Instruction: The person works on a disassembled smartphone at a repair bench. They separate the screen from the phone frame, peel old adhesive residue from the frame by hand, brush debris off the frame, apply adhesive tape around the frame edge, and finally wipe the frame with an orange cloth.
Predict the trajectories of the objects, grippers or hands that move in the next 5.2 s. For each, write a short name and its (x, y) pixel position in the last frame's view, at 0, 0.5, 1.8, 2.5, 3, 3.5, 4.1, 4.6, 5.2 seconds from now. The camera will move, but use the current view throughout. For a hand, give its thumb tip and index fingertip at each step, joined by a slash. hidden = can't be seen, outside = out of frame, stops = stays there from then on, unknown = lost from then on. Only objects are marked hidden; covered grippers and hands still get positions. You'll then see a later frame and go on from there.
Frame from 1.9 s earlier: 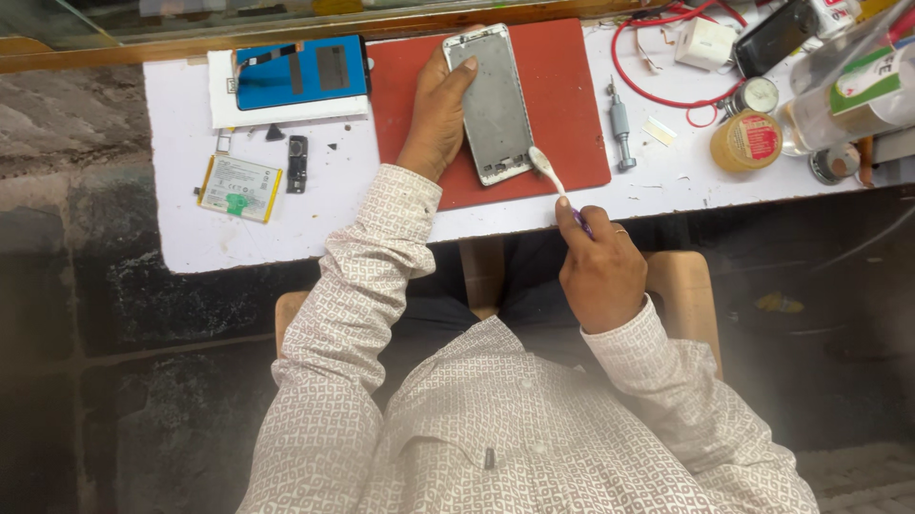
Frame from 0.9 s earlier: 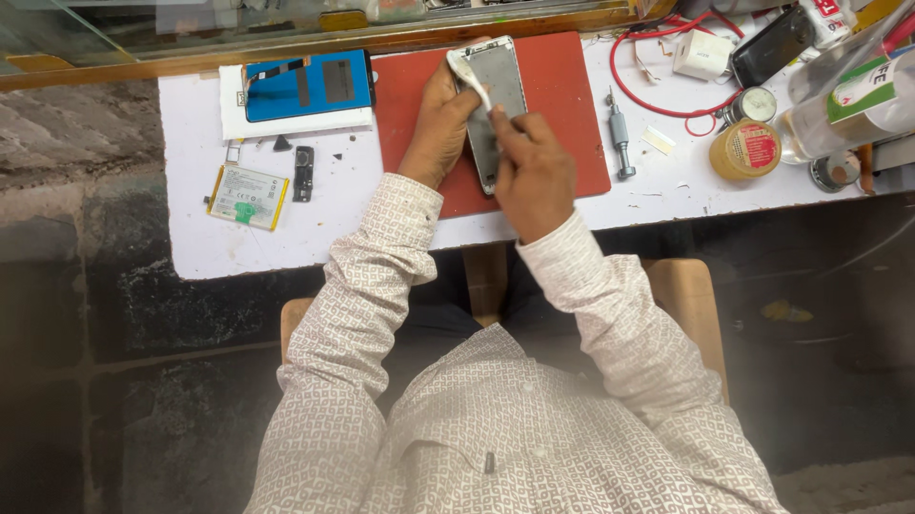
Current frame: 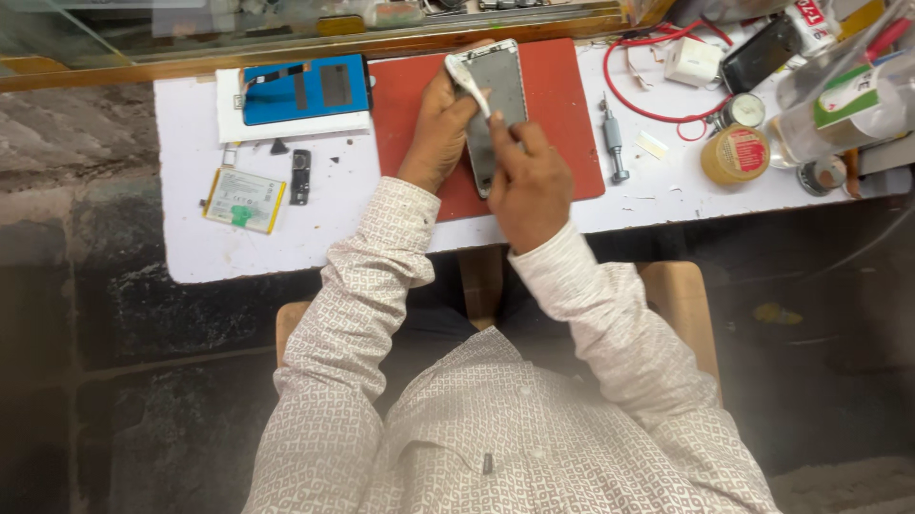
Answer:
white smartphone frame: (492, 114) (497, 118) (490, 116) (489, 116) (484, 114) (486, 115) (481, 117) (462, 130) (473, 171)
white and purple toothbrush: (488, 113) (539, 90) (511, 238) (529, 93) (492, 140) (552, 179) (672, 132) (669, 113) (673, 123)
left hand: (484, 91)/(486, 51) (486, 95)/(486, 53) (478, 92)/(478, 51) (466, 110)/(475, 55) (452, 105)/(470, 51) (462, 93)/(469, 48) (471, 90)/(465, 45) (430, 114)/(405, 87) (441, 175)/(417, 152)
right hand: (523, 150)/(505, 100) (544, 134)/(531, 89) (532, 266)/(519, 228) (525, 140)/(521, 93) (509, 179)/(498, 140) (551, 218)/(537, 174) (676, 147)/(677, 133) (660, 136)/(672, 112) (508, 224)/(516, 134)

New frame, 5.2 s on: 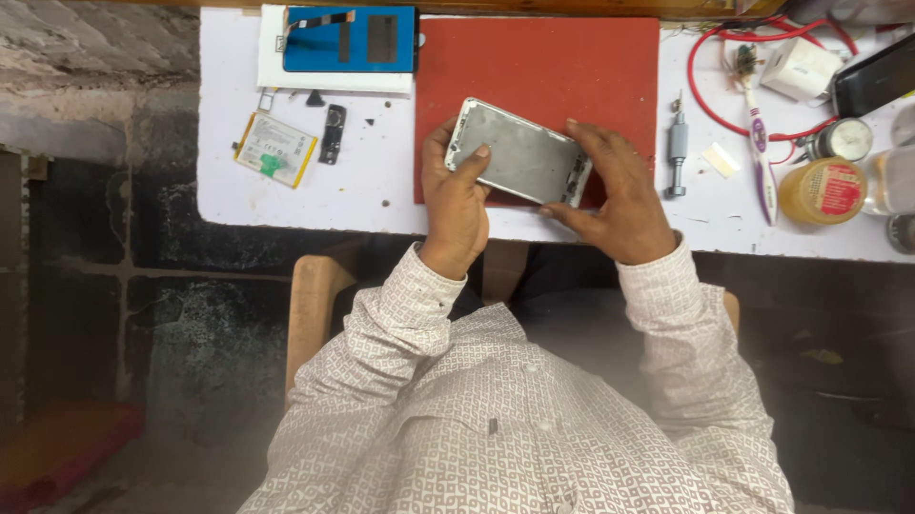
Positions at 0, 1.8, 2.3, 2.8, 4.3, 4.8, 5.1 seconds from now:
left hand: (484, 151)/(463, 121) (476, 199)/(452, 127) (487, 194)/(463, 112) (487, 196)/(458, 111) (491, 361)/(505, 336) (393, 260)/(416, 254) (471, 217)/(451, 171)

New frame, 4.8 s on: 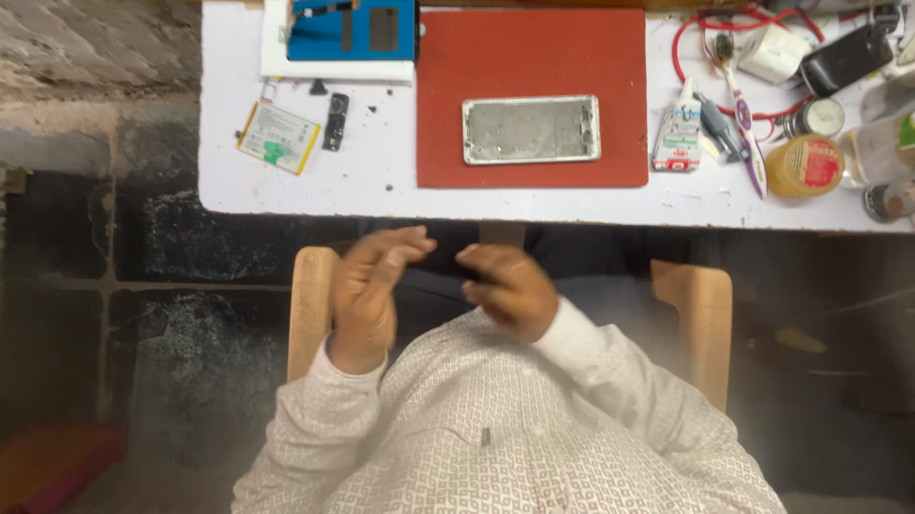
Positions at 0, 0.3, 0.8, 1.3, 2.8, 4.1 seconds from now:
clear plastic bottle with green label: (879, 148) (879, 148) (879, 148) (879, 148) outside (884, 79)
left hand: (397, 245)/(419, 241) (471, 204)/(451, 160) (486, 185)/(473, 95) (473, 173)/(472, 91) (484, 96)/(494, 74) (467, 146)/(469, 121)
right hand: (469, 296)/(467, 285) (626, 218)/(651, 204) (628, 188)/(654, 168) (682, 180)/(702, 166) (828, 192)/outside (792, 102)/(851, 87)

